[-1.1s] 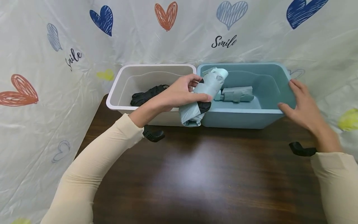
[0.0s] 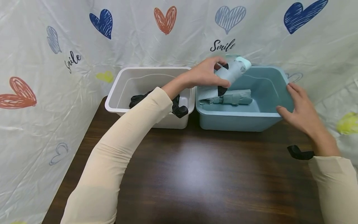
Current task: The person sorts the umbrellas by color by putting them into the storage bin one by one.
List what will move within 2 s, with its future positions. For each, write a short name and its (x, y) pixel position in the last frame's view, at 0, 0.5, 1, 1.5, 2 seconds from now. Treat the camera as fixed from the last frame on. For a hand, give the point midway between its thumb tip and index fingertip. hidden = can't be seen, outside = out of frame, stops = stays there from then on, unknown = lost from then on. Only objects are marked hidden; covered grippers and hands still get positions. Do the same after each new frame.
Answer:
light blue folded umbrella with black patch: (224, 78) (228, 82) (220, 103) stops
left hand: (234, 74) (239, 80) (232, 80) (196, 78) (186, 86)

